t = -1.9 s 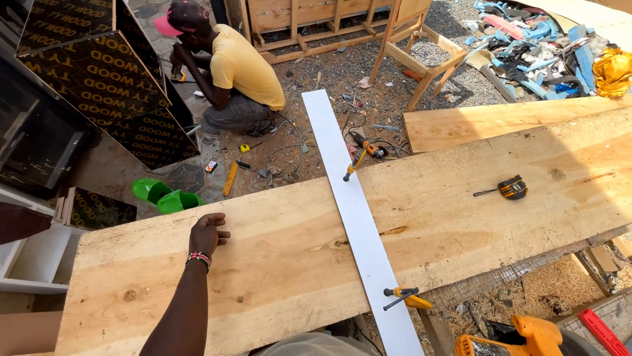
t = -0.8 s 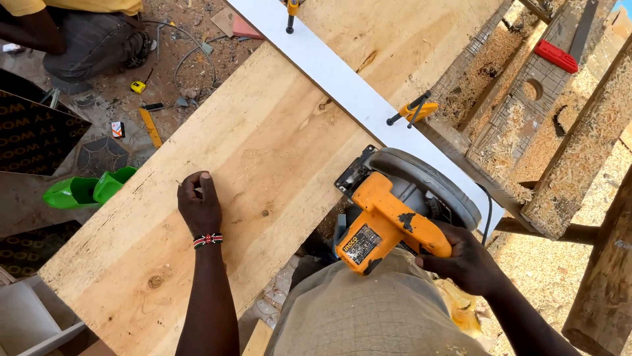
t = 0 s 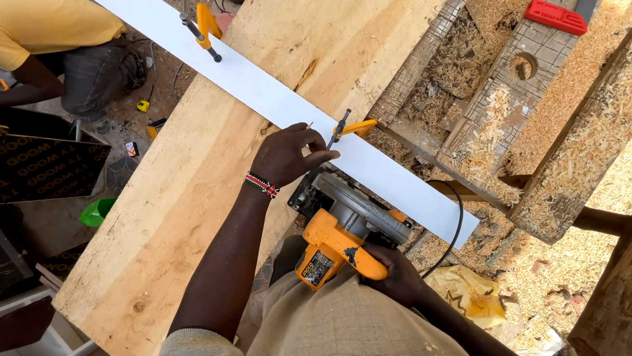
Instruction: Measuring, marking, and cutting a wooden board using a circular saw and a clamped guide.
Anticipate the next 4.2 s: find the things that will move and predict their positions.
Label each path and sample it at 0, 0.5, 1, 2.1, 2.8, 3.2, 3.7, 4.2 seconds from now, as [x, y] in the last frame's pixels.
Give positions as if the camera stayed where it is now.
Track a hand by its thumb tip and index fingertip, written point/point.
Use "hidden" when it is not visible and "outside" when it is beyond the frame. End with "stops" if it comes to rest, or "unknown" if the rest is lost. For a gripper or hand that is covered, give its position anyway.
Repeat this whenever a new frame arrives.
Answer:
orange circular saw: [348, 229] [348, 228] [351, 225] [352, 229] [346, 238] [348, 247] [344, 261] [343, 286]
black saw power cord with white plug: [459, 218] [459, 218] [459, 218] [459, 218] [459, 218] [469, 228] [411, 236] [365, 332]
small metal nail: [310, 125] [298, 139] hidden hidden hidden hidden hidden hidden
left hand: [337, 155]/[320, 155] [320, 169]/[303, 168] [294, 207]/[276, 200] [297, 234]/[292, 244] [425, 303]/[417, 268] [480, 273]/[485, 270] [385, 314]/[386, 308] outside
right hand: [357, 281]/[354, 263] [354, 275]/[356, 264] [351, 271]/[355, 260] [354, 278]/[354, 258] [364, 263]/[365, 255] [375, 264]/[376, 265] [367, 267]/[371, 267] [363, 291]/[369, 289]

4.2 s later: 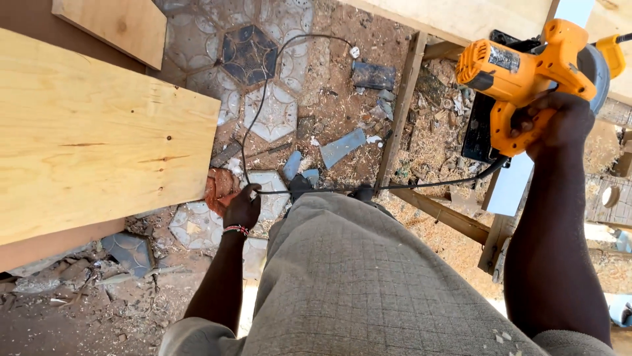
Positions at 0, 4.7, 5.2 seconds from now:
black saw power cord with white plug: [296, 191] outside outside
left hand: [257, 197]/[260, 191] outside outside
right hand: [541, 107]/[543, 112] outside outside

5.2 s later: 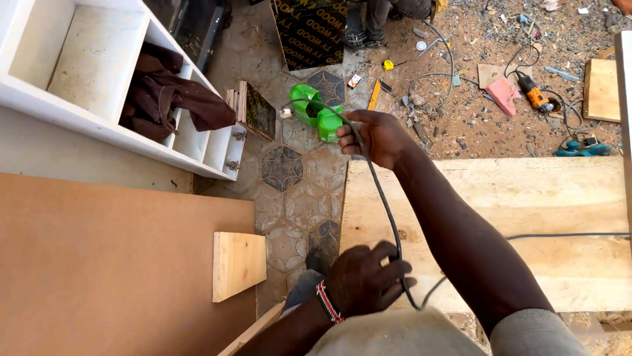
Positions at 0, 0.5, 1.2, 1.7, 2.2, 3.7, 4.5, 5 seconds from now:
black saw power cord with white plug: [390, 218] [342, 209] [359, 158] [414, 112] [494, 48] [616, 121] [630, 89] [625, 119]
extension socket on wooden block: hidden hidden hidden hidden hidden outside [626, 128] [614, 113]
left hand: [410, 279]/[409, 269] [328, 138]/[341, 138] [341, 38]/[343, 43] outside outside [628, 59]/[618, 59] outside/[627, 73] [623, 77]/[616, 75]
right hand: [351, 113]/[338, 125] [369, 99]/[361, 93] [368, 190]/[356, 192] [395, 191]/[390, 199] unknown

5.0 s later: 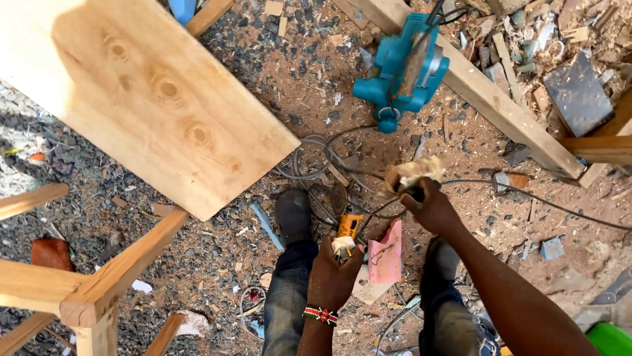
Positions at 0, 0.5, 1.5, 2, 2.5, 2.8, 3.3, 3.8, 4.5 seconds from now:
black saw power cord with white plug: [528, 195] [631, 258] [619, 215] [607, 209] [571, 211] [562, 210] [556, 213] [544, 206] hidden
extension socket on wooden block: [415, 174] [516, 236] [480, 194] [471, 194] stops
left hand: [356, 246]/[343, 246] [399, 257]/[386, 259] [423, 264]/[409, 264] [439, 263]/[421, 265] [445, 266]/[419, 262] [439, 264]/[414, 264] [434, 257]/[413, 259] [433, 254]/[413, 258] [445, 341]/[425, 341]
right hand: [398, 198]/[406, 196] [519, 236]/[520, 246] [477, 211]/[494, 210] [458, 265]/[428, 263] [486, 212]/[484, 213] [471, 201]/[484, 198] [465, 198]/[475, 196] [461, 200]/[473, 198] outside

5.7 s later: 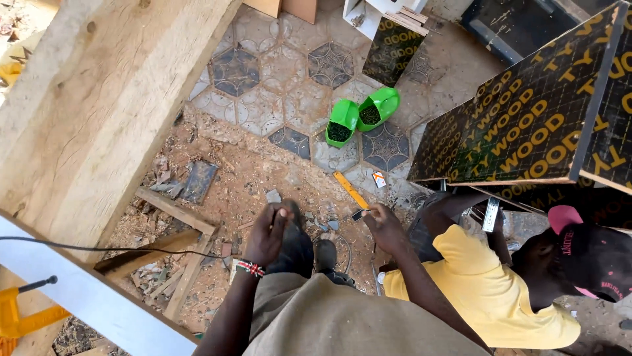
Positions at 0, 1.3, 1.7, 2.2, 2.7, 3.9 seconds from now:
black saw power cord with white plug: [118, 249] [118, 249] [118, 249] [118, 249] [118, 249] [85, 254]
left hand: [280, 211]/[287, 214] outside outside outside outside outside
right hand: [360, 211]/[365, 208] outside outside outside outside outside

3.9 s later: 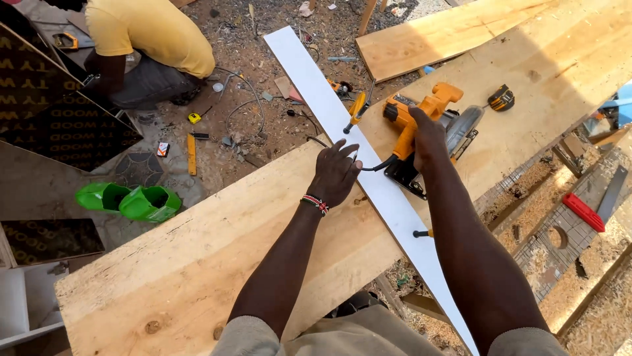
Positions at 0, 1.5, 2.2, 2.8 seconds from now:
orange circular saw: [430, 133] [407, 275] [411, 323] [401, 322]
black saw power cord with white plug: [367, 168] [264, 293] [252, 318] [237, 251]
small metal nail: [354, 158] [159, 237] [219, 267] [319, 276]
left hand: [360, 163]/[348, 174] [164, 240]/[157, 245] [225, 269]/[208, 283] [323, 283]/[316, 283]
right hand: [412, 106]/[421, 112] [404, 304]/[386, 289] outside outside

